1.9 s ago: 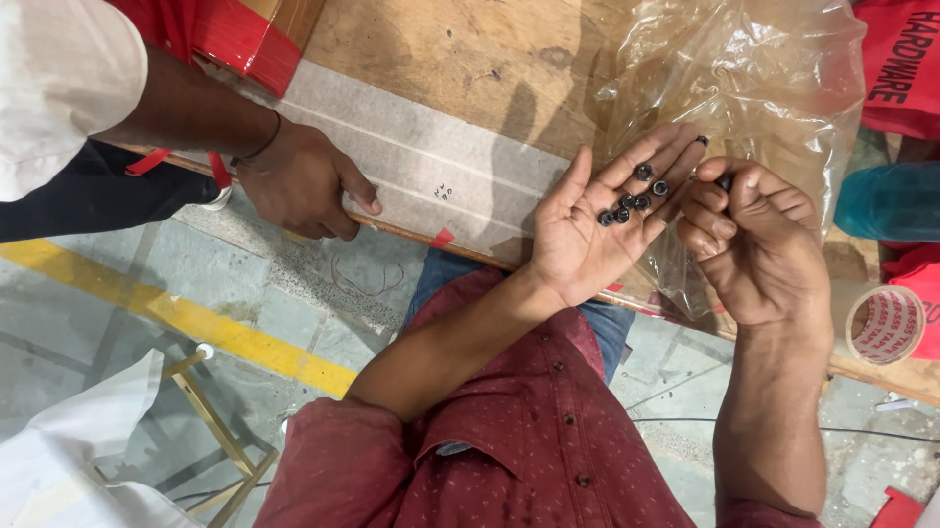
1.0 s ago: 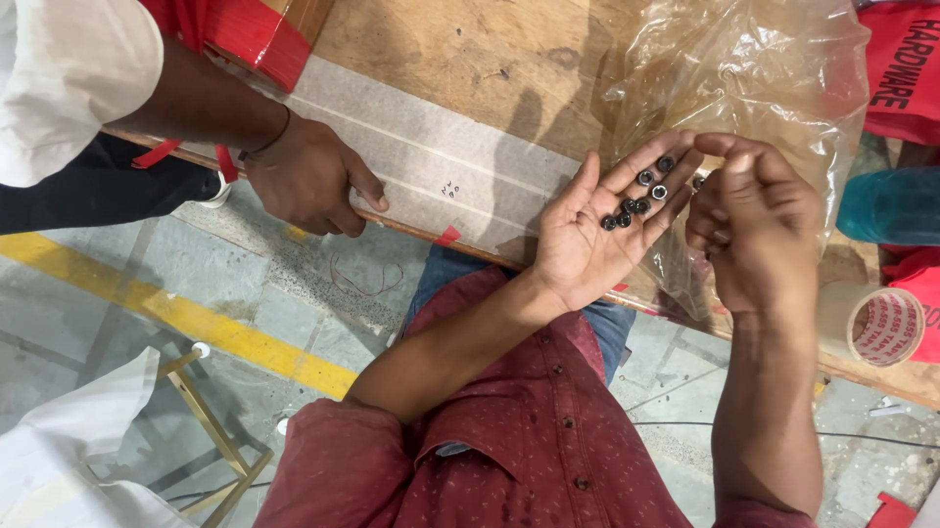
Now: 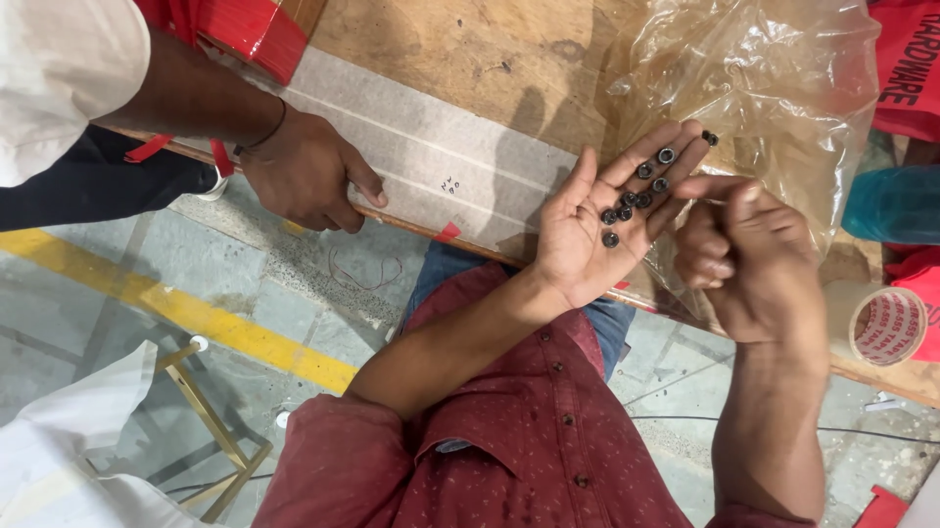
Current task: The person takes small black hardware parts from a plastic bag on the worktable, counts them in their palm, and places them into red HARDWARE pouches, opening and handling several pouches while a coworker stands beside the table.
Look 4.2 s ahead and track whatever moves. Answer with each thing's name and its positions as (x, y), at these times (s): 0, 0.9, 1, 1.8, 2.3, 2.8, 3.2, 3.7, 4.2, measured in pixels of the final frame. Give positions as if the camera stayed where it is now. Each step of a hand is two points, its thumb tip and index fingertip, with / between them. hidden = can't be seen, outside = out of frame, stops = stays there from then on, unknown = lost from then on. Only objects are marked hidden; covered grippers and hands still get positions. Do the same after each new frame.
handful of black nuts: (633, 198) (644, 204) (643, 207) (647, 208) (650, 208) (680, 240) (702, 263) (726, 288) hidden
left hand: (586, 142)/(674, 133) (588, 145)/(692, 134) (588, 149)/(688, 138) (593, 143)/(697, 134) (617, 170)/(673, 182) (766, 220)/(785, 219) (825, 159)/(892, 112) outside outside
right hand: (736, 197)/(684, 193) (720, 235)/(700, 198) (690, 245)/(662, 202) (716, 231)/(719, 187) (743, 217)/(758, 186) (758, 216)/(699, 197) (754, 227)/(726, 193) (765, 275)/(741, 254) (801, 261)/(777, 257)

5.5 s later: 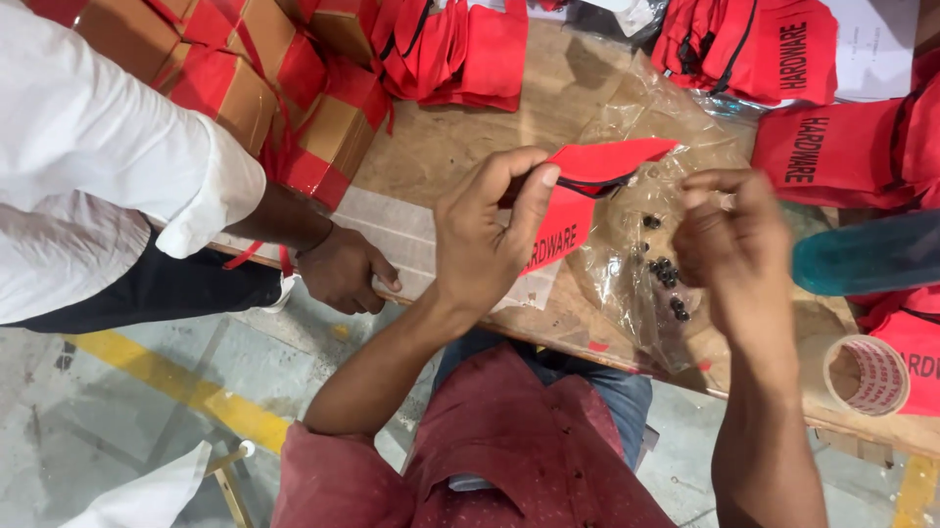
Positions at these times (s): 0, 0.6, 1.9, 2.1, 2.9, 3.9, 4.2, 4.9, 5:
red HARDWARE pouch: (573, 198) (612, 243) (586, 228) (585, 230) (542, 205) (520, 52) (509, 76) (494, 91) (494, 91)
left hand: (551, 177)/(542, 162) (579, 260)/(580, 243) (563, 213)/(566, 196) (566, 213)/(571, 197) (527, 170)/(534, 144) (450, 77)/(434, 83) (445, 80)/(415, 63) (632, 295)/(570, 203) (622, 286)/(581, 197)
right hand: (705, 187)/(708, 192) (630, 218)/(629, 224) (631, 194)/(597, 200) (617, 198)/(595, 204) (547, 247)/(587, 150) (512, 84)/(523, 29) (486, 119)/(499, 43) (660, 298)/(684, 233) (670, 303)/(680, 242)

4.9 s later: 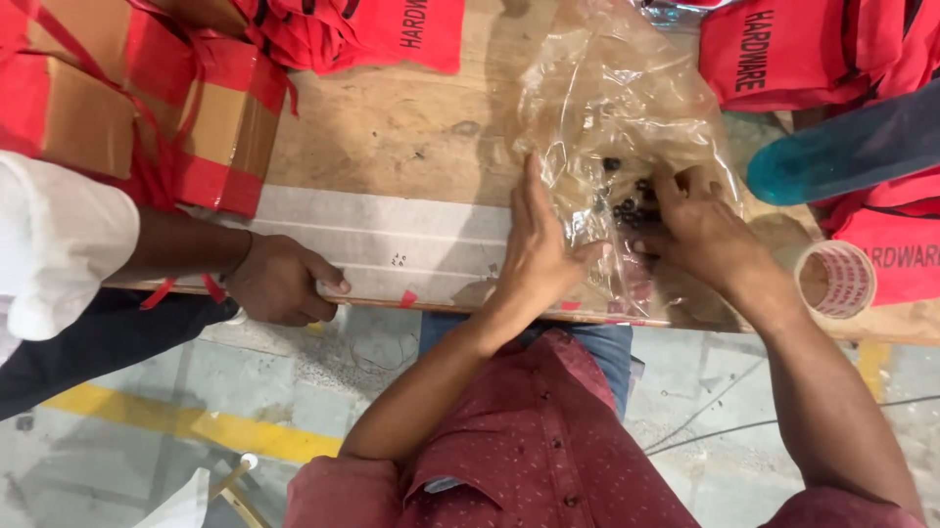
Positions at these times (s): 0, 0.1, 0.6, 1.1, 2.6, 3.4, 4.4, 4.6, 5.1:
clear plastic bag: (617, 139) (617, 139) (678, 133) (648, 140) (616, 121) (551, 129) stops
handful of black nuts: (634, 208) (634, 208) (647, 205) (647, 219) (654, 188) hidden (545, 231) (538, 227) (532, 236)
small bunch of black nuts: hidden hidden hidden hidden hidden hidden (665, 189) (662, 203) (656, 210)
left hand: (608, 242)/(527, 151) (597, 233)/(538, 141) (578, 173)/(574, 154) (553, 177)/(548, 128) (570, 152)/(574, 127) (481, 251)/(459, 229) (543, 207)/(577, 165) (570, 229)/(573, 165) (544, 248)/(572, 166)
right hand: (638, 237)/(657, 161) (650, 242)/(654, 172) (650, 208)/(662, 148) (663, 212)/(641, 178) (666, 158)/(648, 145) (628, 123)/(619, 129) (690, 144)/(669, 139) (677, 161)/(657, 151) (666, 168)/(646, 157)

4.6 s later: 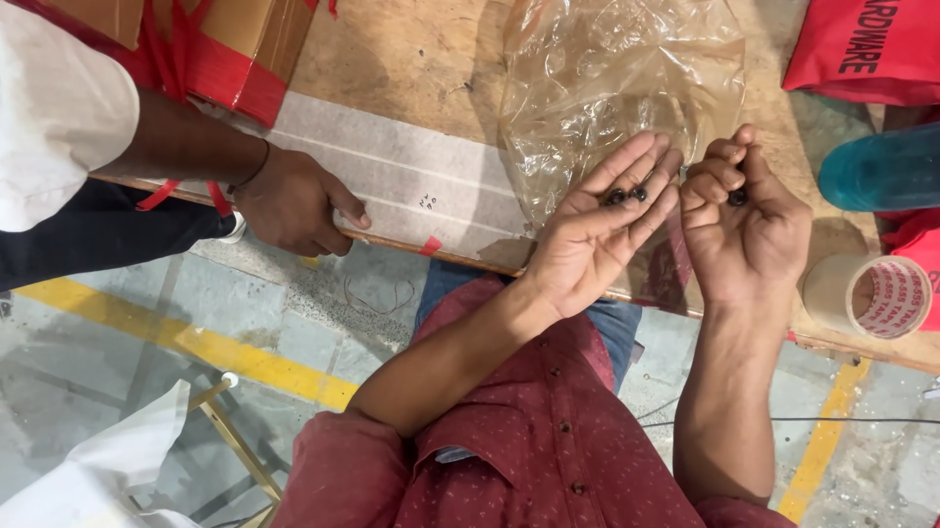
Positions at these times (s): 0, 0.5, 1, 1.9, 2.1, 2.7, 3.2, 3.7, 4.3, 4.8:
handful of black nuts: (624, 195) (619, 205) (614, 204) (600, 201) (600, 201) (599, 202) (606, 210) (604, 203) (611, 210) (573, 211)
small bunch of black nuts: (736, 194) (727, 200) (721, 207) (708, 221) (705, 222) hidden hidden hidden hidden hidden
left hand: (634, 204)/(652, 132) (602, 220)/(650, 133) (584, 194)/(640, 131) (547, 159)/(623, 123) (547, 159)/(623, 124) (549, 162)/(622, 125) (559, 163)/(633, 145) (560, 163)/(631, 131) (567, 169)/(633, 154) (529, 176)/(594, 150)
right hand: (765, 149)/(748, 134) (751, 154)/(733, 138) (753, 158)/(702, 189) (717, 190)/(685, 154) (715, 183)/(685, 171) (707, 181)/(676, 203) (642, 168)/(611, 158) (711, 170)/(664, 160) (654, 170)/(622, 165) (668, 140)/(652, 144)

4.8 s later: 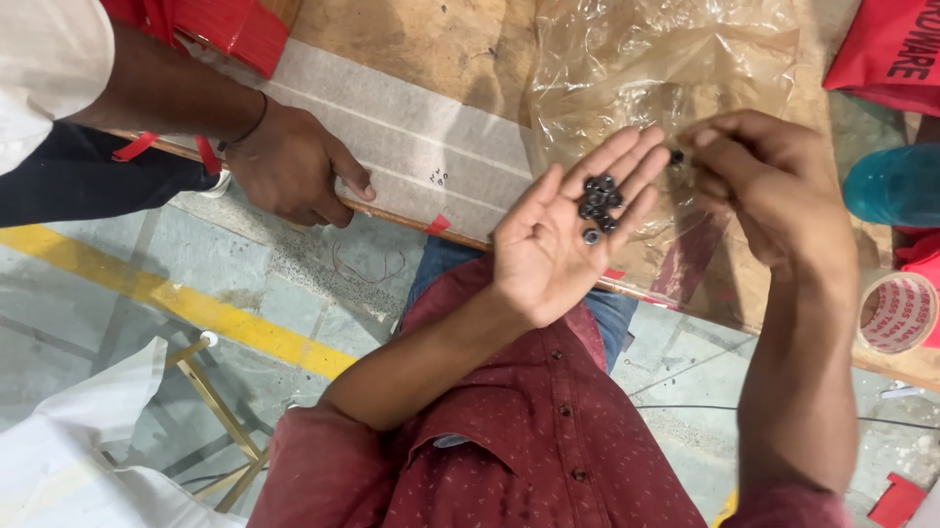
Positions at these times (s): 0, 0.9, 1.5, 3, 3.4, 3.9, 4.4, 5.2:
handful of black nuts: (599, 204) (607, 212) (615, 213) (615, 213) (637, 221) (678, 260) (709, 290) (686, 280)
left hand: (557, 163)/(629, 140) (554, 165)/(633, 136) (564, 165)/(648, 135) (566, 164)/(651, 136) (600, 184)/(676, 155) (802, 164)/(830, 126) outside outside
right hand: (705, 134)/(687, 137) (646, 236)/(651, 201) (637, 256)/(632, 230) (639, 256)/(632, 228) (739, 211)/(703, 186) (732, 215)/(703, 189) (751, 271)/(727, 261) (725, 261)/(699, 247)

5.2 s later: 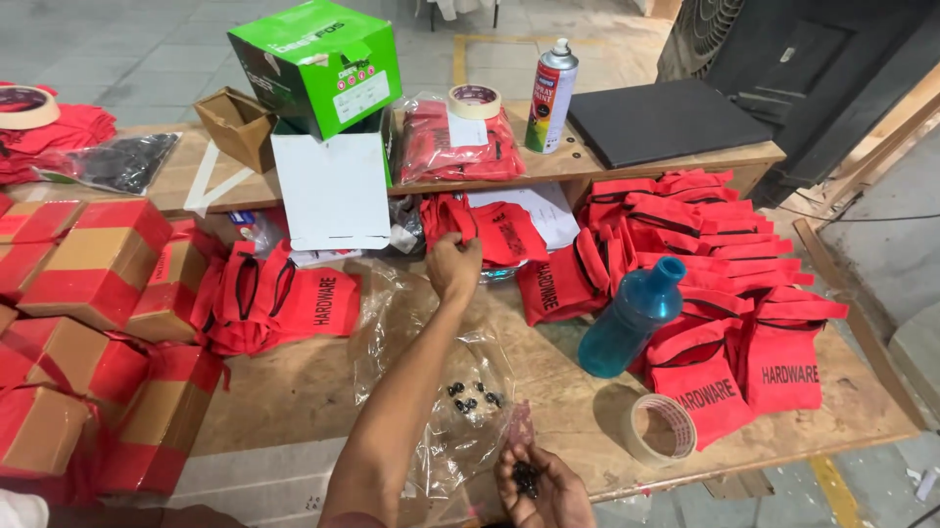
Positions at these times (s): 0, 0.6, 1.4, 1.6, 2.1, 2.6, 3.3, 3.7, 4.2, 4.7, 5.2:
handful of black nuts: (526, 478) hidden hidden hidden hidden hidden (418, 368) hidden hidden hidden hidden
red HARDWARE pouch: (452, 220) (420, 320) (373, 383) (401, 388) (368, 409) (383, 363) (390, 352) (391, 354) (382, 350) (360, 316) (271, 305)
left hand: (475, 243)/(466, 239) (383, 312)/(387, 311) (372, 403)/(360, 390) (385, 424)/(361, 407) (339, 402)/(309, 367) (363, 388)/(353, 379) (394, 384)/(385, 370) (384, 377)/(375, 368) (367, 370)/(358, 364) (326, 319)/(320, 314) (219, 288)/(233, 281)
right hand: (537, 448)/(517, 450) (502, 381)/(484, 381) (391, 400)/(397, 395) (429, 345)/(438, 352) (413, 351)/(417, 360) (411, 371)/(415, 379) (437, 317)/(389, 338) (434, 299)/(371, 339) (424, 307)/(384, 350) (398, 347)/(381, 334) (452, 398)/(436, 397)

